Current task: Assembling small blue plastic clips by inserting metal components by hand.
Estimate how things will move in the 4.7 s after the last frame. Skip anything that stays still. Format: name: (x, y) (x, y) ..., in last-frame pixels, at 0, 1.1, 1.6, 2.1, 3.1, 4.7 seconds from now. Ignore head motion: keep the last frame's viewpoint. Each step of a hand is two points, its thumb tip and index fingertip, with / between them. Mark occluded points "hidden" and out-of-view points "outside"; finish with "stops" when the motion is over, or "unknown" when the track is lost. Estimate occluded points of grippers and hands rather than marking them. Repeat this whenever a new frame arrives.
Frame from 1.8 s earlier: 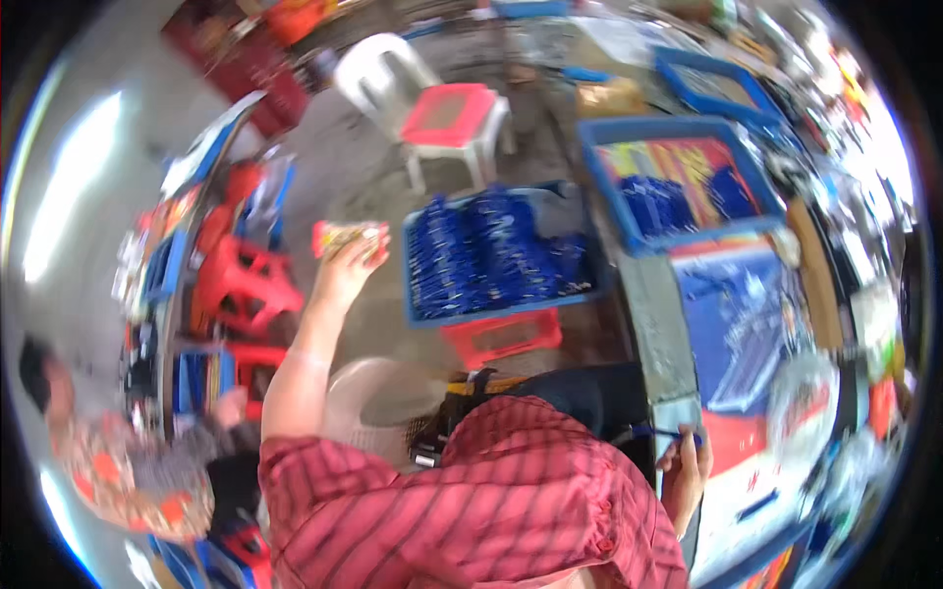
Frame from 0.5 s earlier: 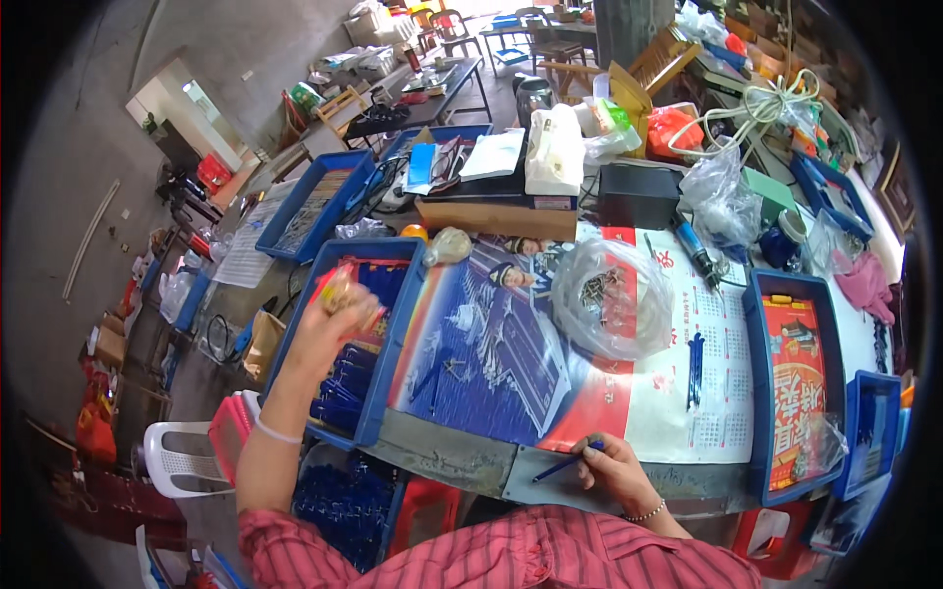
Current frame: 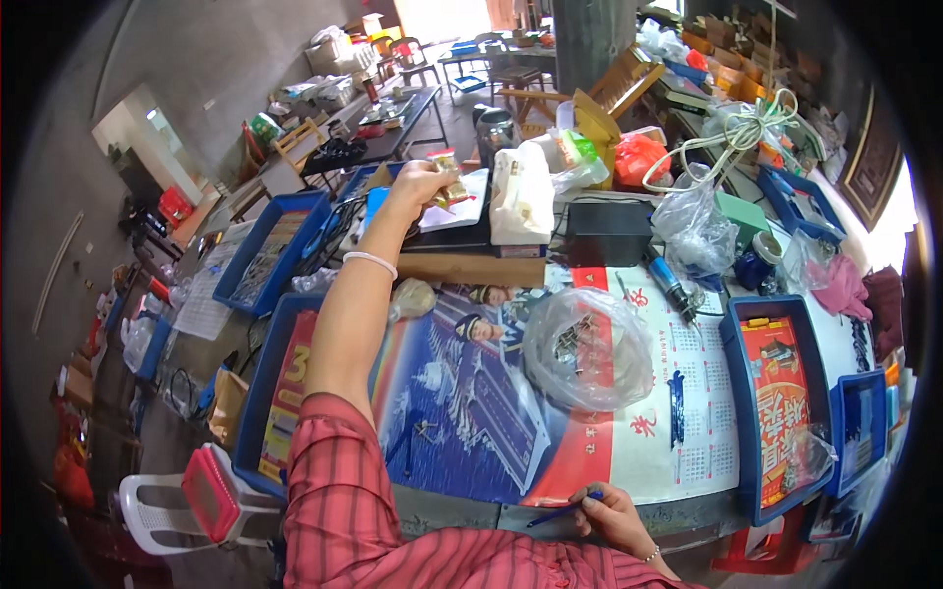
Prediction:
small snack packet: (448, 177) (464, 198) stops
blue plastic clip arm with metal screw: (560, 511) (609, 534) (615, 562) (607, 556) (564, 524) (529, 543)
blue plastic clip arm: hidden hidden hidden hidden (679, 420) (591, 547)
left hand: (457, 174)/(451, 181) (602, 544)/(624, 512) (605, 573)/(610, 563) (607, 567)/(600, 559) (577, 528)/(569, 525) (554, 536)/(565, 529)
right hand: (588, 500)/(575, 501) (616, 540)/(612, 521) (604, 566)/(603, 548) (602, 561)/(591, 549) (684, 422)/(689, 419) (597, 522)/(589, 516)

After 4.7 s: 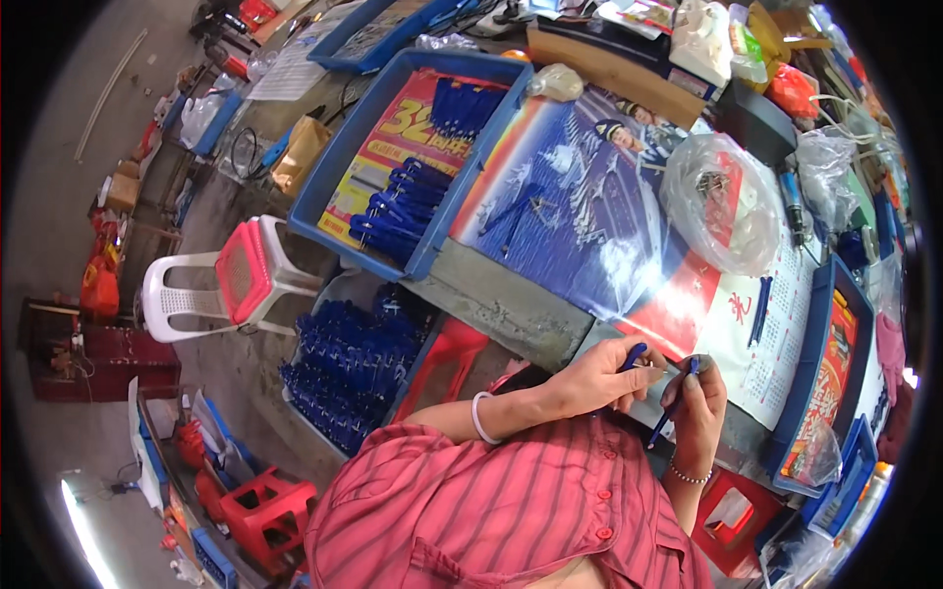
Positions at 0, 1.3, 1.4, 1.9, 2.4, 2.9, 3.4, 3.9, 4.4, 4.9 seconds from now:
blue plastic clip arm with metal screw: (623, 368) (655, 381) (655, 380) (667, 385) (660, 356) (625, 352) (666, 380) (697, 352) (685, 366) (689, 371)
blue plastic clip arm: (673, 402) (672, 405) (674, 404) (688, 388) (686, 417) (670, 371) (680, 393) (714, 388) (711, 397) (701, 404)
left hand: (657, 367)/(661, 367) (680, 388)/(674, 385) (679, 390)/(674, 385) (671, 395)/(673, 381) (683, 366)/(679, 369) (657, 412)/(672, 403) (685, 385)/(684, 377) (720, 335)/(719, 336) (711, 360)/(708, 365) (711, 383)/(707, 382)
right hand: (692, 373)/(683, 364) (703, 387)/(688, 379) (704, 388)/(689, 380) (692, 382)/(684, 390) (699, 381)/(695, 357) (678, 391)/(659, 411) (707, 370)/(666, 382) (729, 387)/(725, 377) (745, 382)/(727, 371) (733, 386)/(718, 374)

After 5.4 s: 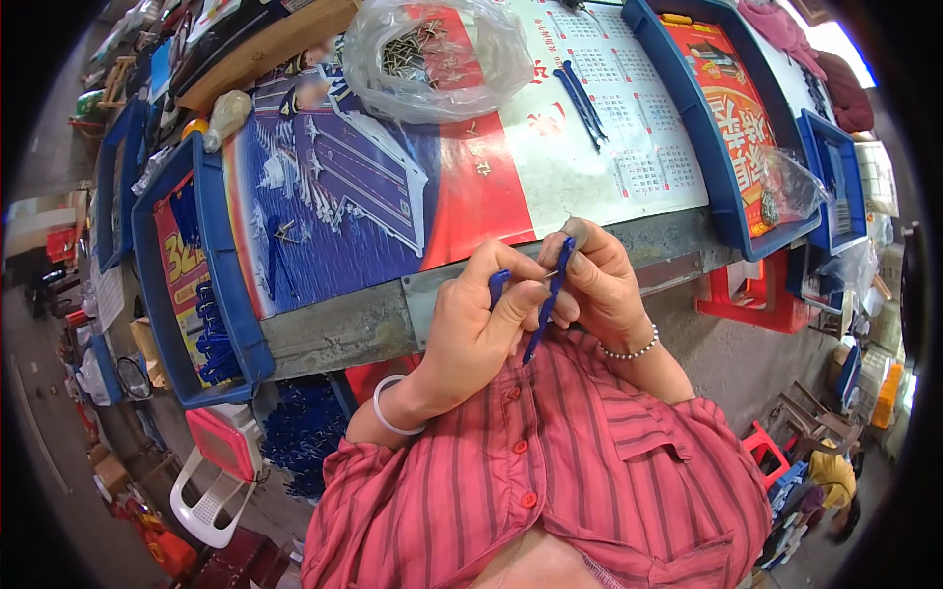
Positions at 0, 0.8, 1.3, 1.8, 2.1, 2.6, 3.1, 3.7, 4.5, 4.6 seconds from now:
blue plastic clip arm with metal screw: (497, 289) (471, 270) (468, 282) (466, 295) (442, 276) (473, 298) (457, 311) (393, 272) (409, 309) (411, 313)
blue plastic clip arm: (550, 299) (569, 303) (537, 220) (511, 261) (504, 269) (528, 265) (531, 257) (450, 295) (442, 309) (435, 311)
left hand: (538, 282)/(534, 278) (504, 268)/(502, 264) (521, 299)/(515, 287) (506, 291)/(494, 281) (480, 262)/(468, 255) (505, 298)/(497, 290) (488, 302)/(481, 296) (408, 281)/(414, 267) (399, 274)/(420, 277) (393, 284)/(412, 282)
right hand: (579, 253)/(556, 256) (535, 236)/(512, 241) (527, 265)/(531, 286) (555, 227)/(497, 242) (550, 257)/(503, 300) (536, 264)/(504, 263) (523, 279)/(512, 240) (466, 353)/(494, 344) (460, 365)/(491, 342) (461, 371)/(491, 345)

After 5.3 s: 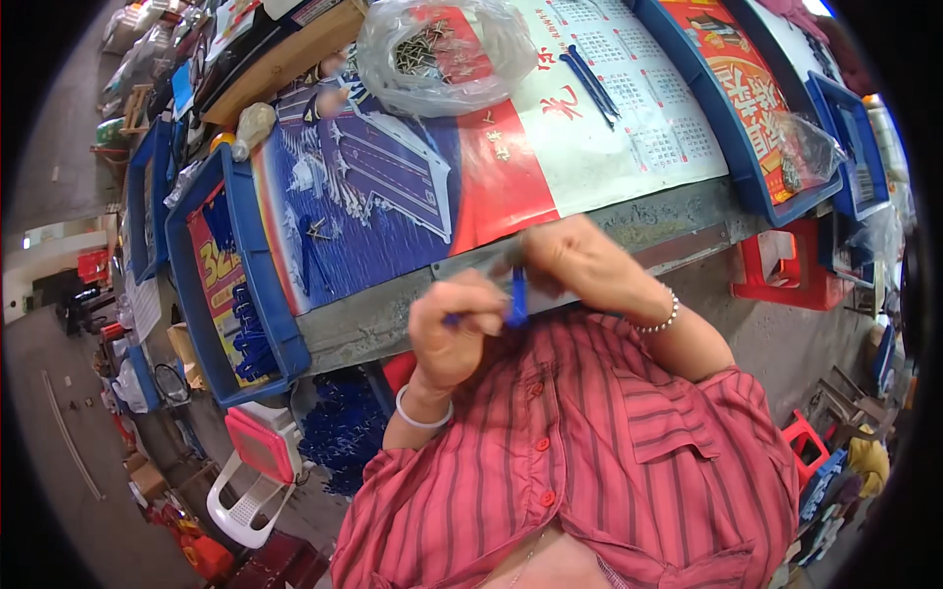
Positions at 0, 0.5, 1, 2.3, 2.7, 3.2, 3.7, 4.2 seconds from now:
blue plastic clip arm with metal screw: (452, 320) (403, 282) hidden (548, 245) (548, 248) (551, 247) hidden hidden
blue plastic clip arm: (519, 290) (466, 267) (450, 290) (562, 289) (555, 289) (560, 286) (543, 290) (532, 294)
left hand: (504, 298)/(495, 292) (430, 273)/(433, 270) (407, 267)/(432, 266) (549, 306)/(538, 283) (546, 299)/(535, 282) (549, 295)/(539, 278) (522, 301)/(516, 286) (516, 307)/(509, 288)
right hand: (522, 234)/(500, 275) (488, 323)/(519, 314) (464, 342)/(500, 326) (570, 232)/(574, 245) (577, 292)/(562, 231) (580, 293)/(565, 226) (552, 300)/(533, 244) (546, 301)/(525, 256)

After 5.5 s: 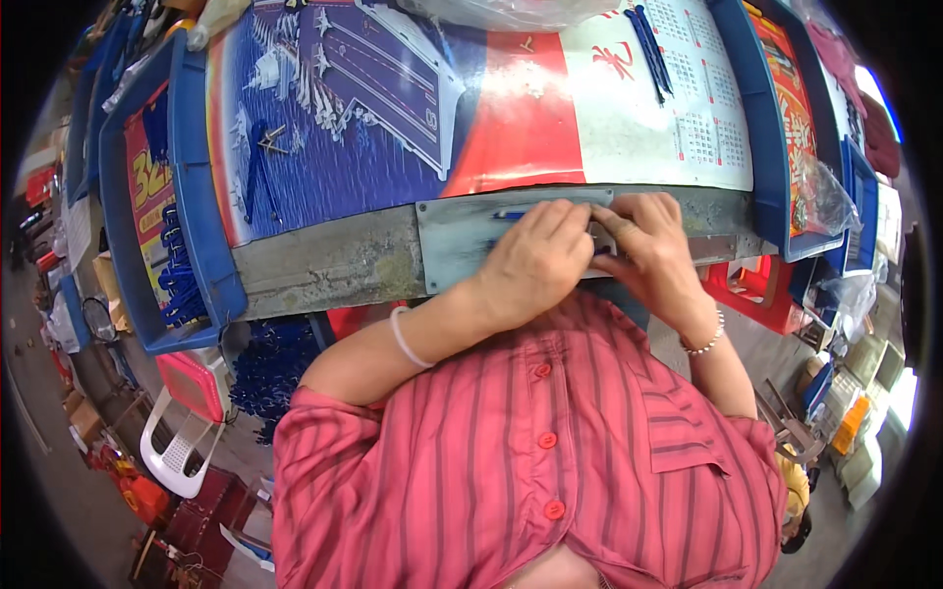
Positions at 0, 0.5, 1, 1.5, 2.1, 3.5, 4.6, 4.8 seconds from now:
blue plastic clip arm with metal screw: (522, 215) (523, 215) (510, 213) (476, 224) (434, 239) (457, 237) (549, 280) (594, 234)
blue plastic clip arm: (598, 252) (582, 249) (565, 246) (548, 243) (443, 250) (457, 250) (548, 269) (585, 230)
left hand: (549, 258)/(551, 242) (564, 260)/(567, 238) (557, 258)/(559, 242) (523, 258)/(518, 251) (458, 259)/(446, 250) (461, 258)/(456, 234) (556, 268)/(565, 262) (572, 249)/(584, 229)
right hand: (582, 259)/(574, 214) (589, 261)/(585, 216) (585, 258)/(580, 217) (553, 257)/(542, 222) (483, 259)/(465, 229) (494, 251)/(488, 229) (557, 245)/(562, 239) (609, 232)/(609, 223)

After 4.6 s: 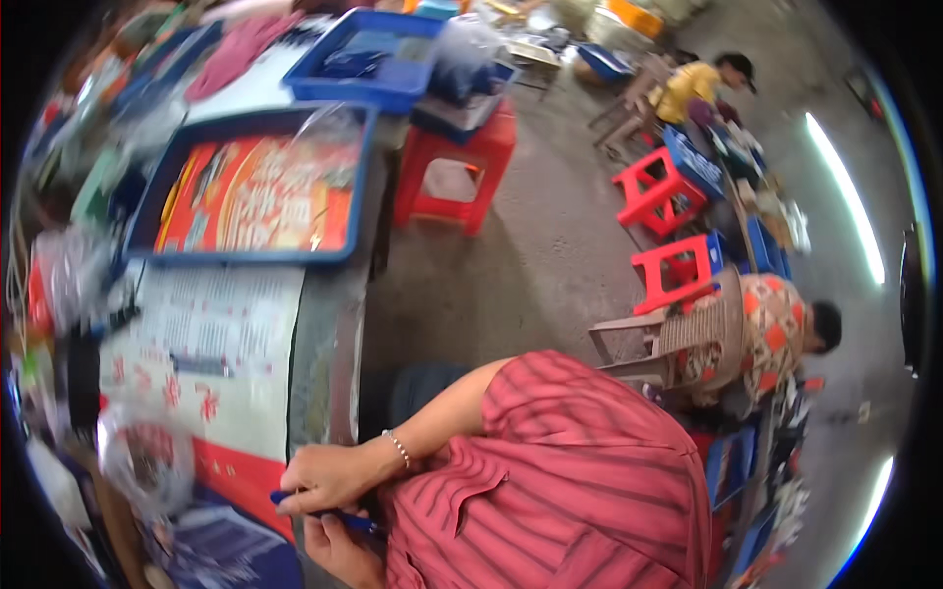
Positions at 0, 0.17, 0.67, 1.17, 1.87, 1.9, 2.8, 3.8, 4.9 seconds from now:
blue plastic clip arm with metal screw: (336, 517) (309, 480) (303, 488) (322, 491) (333, 493) (332, 495) (315, 493) (311, 513) (297, 499)
blue plastic clip arm: (327, 517) (304, 489) (299, 495) (325, 482) (335, 484) (335, 485) (320, 481) (278, 484) (300, 489)
left hand: (330, 509)/(331, 496) (323, 490)/(315, 472) (322, 497)/(327, 487) (350, 488)/(357, 495) (355, 495)/(352, 493) (355, 494)/(351, 492) (356, 493)/(354, 491) (299, 502)/(292, 497) (293, 504)/(284, 486)
right hand: (302, 519)/(313, 499) (291, 495)/(301, 470) (291, 507)/(299, 483) (294, 497)/(311, 486) (325, 498)/(318, 485) (319, 499)/(315, 486) (311, 497)/(303, 485) (252, 490)/(184, 417) (305, 504)/(297, 491)

